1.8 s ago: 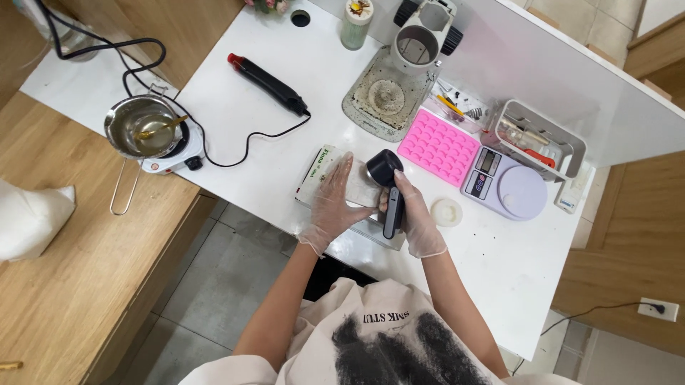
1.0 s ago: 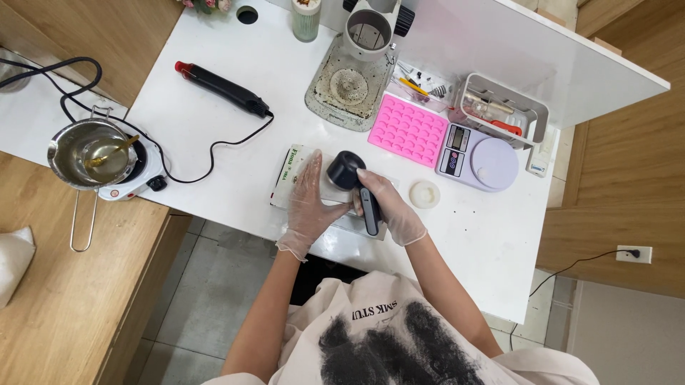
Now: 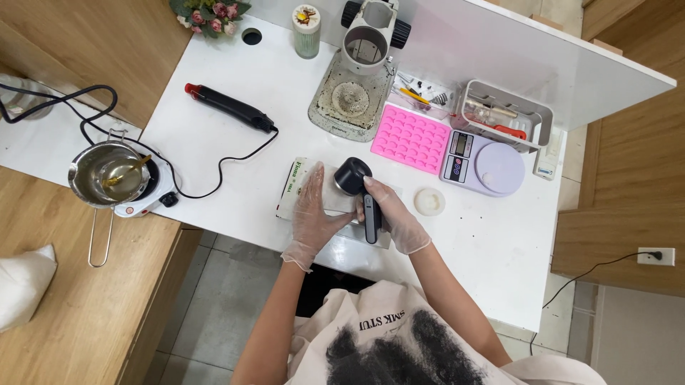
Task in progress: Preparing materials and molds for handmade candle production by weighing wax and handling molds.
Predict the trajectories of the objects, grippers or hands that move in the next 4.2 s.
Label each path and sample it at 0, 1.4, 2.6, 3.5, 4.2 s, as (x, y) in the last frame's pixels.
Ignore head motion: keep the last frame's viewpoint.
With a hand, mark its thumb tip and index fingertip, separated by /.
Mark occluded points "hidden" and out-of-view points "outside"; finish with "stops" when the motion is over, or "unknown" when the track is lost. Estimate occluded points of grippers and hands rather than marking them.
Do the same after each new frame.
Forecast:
black handheld fan: (363, 194) (358, 189) (362, 182) (379, 187) (387, 194)
left hand: (354, 215)/(319, 165) (357, 216)/(313, 168) (353, 217)/(314, 169) (351, 217)/(328, 178) (353, 214)/(317, 178)
right hand: (366, 178)/(357, 195) (352, 176)/(354, 185) (365, 153)/(360, 180) (385, 161)/(381, 193) (397, 167)/(390, 198)

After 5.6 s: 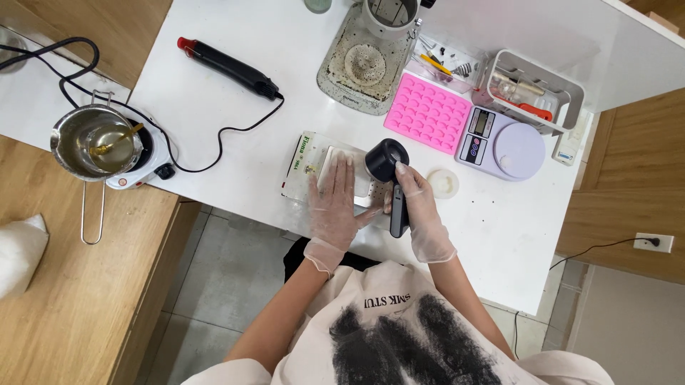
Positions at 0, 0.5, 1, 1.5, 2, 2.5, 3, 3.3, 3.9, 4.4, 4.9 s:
black handheld fan: (394, 182) (391, 185) (386, 190) (386, 188) (389, 186) (387, 186) (385, 183) (396, 183) (408, 183) (411, 188) (415, 194)
left hand: (379, 210)/(350, 158) (375, 203)/(353, 150) (376, 208)/(366, 157) (378, 216)/(366, 167) (377, 207)/(370, 155) (379, 200)/(368, 148) (378, 204)/(345, 151) (380, 215)/(353, 158) (386, 217)/(363, 161) (387, 219)/(370, 160) (381, 225)/(366, 164)
right hand: (399, 166)/(387, 176) (399, 168)/(386, 179) (385, 179)/(382, 189) (383, 177)/(380, 185) (387, 176)/(382, 183) (388, 172)/(381, 181) (389, 168)/(379, 178) (404, 163)/(386, 177) (422, 161)/(401, 172) (429, 161)/(408, 190) (437, 168)/(415, 203)

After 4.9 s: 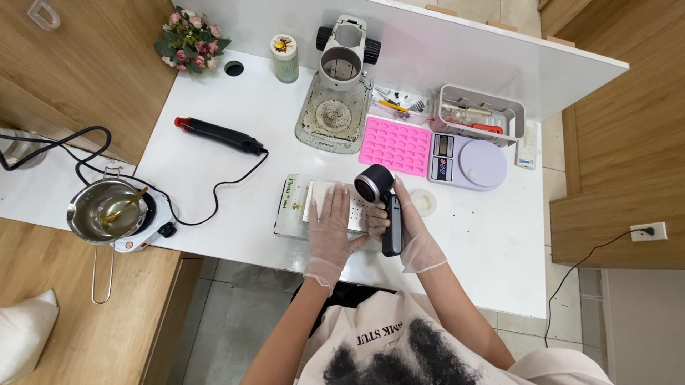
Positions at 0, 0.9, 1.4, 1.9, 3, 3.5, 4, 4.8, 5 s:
black handheld fan: (386, 203) (393, 202) (388, 194) (367, 183) (371, 189) (369, 185) (361, 184) (347, 170) (344, 179)
white silicone mold: (327, 200) (332, 202) (334, 206) (317, 207) (306, 209) (292, 207) (307, 198) (400, 181) (403, 179)
left hand: (367, 242)/(343, 189) (356, 237)/(336, 177) (339, 228)/(327, 180) (336, 215)/(299, 194) (304, 189)/(312, 190) (284, 174)/(290, 178) (292, 163)/(305, 165) (395, 162)/(392, 155) (401, 159)/(396, 152)
right hand: (401, 178)/(388, 210) (393, 205)/(381, 209) (387, 196)/(387, 191) (369, 197)/(378, 187) (375, 205)/(382, 188) (372, 205)/(381, 189) (366, 206)/(373, 189) (352, 205)/(361, 177) (388, 206)/(395, 173)

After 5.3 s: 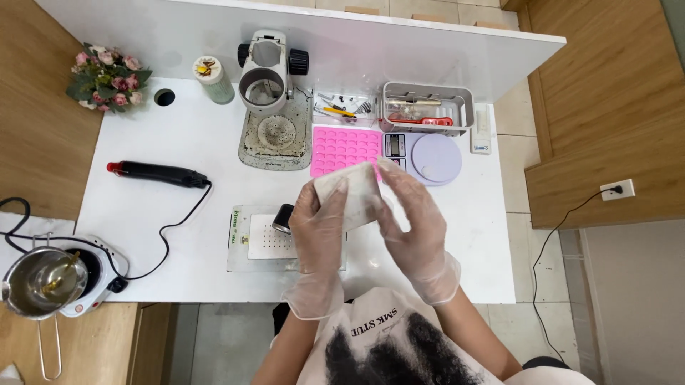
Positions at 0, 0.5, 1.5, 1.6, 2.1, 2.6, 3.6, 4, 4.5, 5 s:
white silicone mold: (349, 197) (342, 187) (345, 191) (343, 189) (338, 187) (341, 189) stops
left hand: (339, 186)/(337, 179) (340, 180)/(342, 172) (348, 180)/(335, 181) (349, 181)/(333, 181) (345, 177)/(331, 178) (350, 181)/(333, 181) (353, 184)/(340, 184) stops
right hand: (384, 194)/(393, 165) (351, 188)/(368, 152) (376, 181)/(378, 163) (373, 180)/(373, 158) (360, 187)/(367, 161) (364, 192)/(370, 166) (363, 193)/(371, 160) (363, 190)/(373, 164) (366, 192)/(375, 170) (364, 190)/(374, 171)

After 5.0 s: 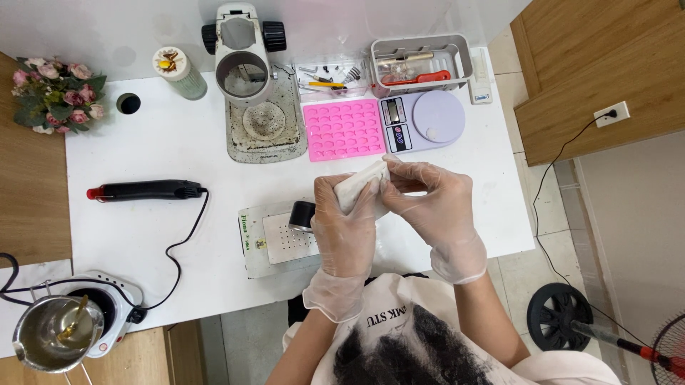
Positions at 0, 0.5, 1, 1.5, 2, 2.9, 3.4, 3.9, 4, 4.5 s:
white silicone mold: (363, 189) (364, 189) (361, 186) (351, 191) (297, 216) (252, 272) (298, 236) (344, 202) (354, 198) (359, 188)
small white wax piece: hidden (388, 173) (391, 171) (395, 171) (391, 176) (326, 208) hidden hidden hidden hidden
left hand: (374, 181)/(351, 181) (374, 181)/(350, 181) (362, 173)/(344, 176) (350, 178)/(334, 180) (288, 199)/(277, 206) (238, 263)/(229, 269) (286, 231)/(273, 231) (340, 197)/(329, 189) (350, 193)/(339, 183) (352, 181)/(348, 174)
right hand: (383, 185)/(390, 161) (389, 185)/(393, 160) (399, 171)/(389, 158) (413, 165)/(393, 154) (388, 185)/(384, 164) (338, 216)/(333, 205) (351, 199)/(345, 183) (374, 198)/(371, 178) (377, 195)/(375, 174) (383, 189)/(394, 159)

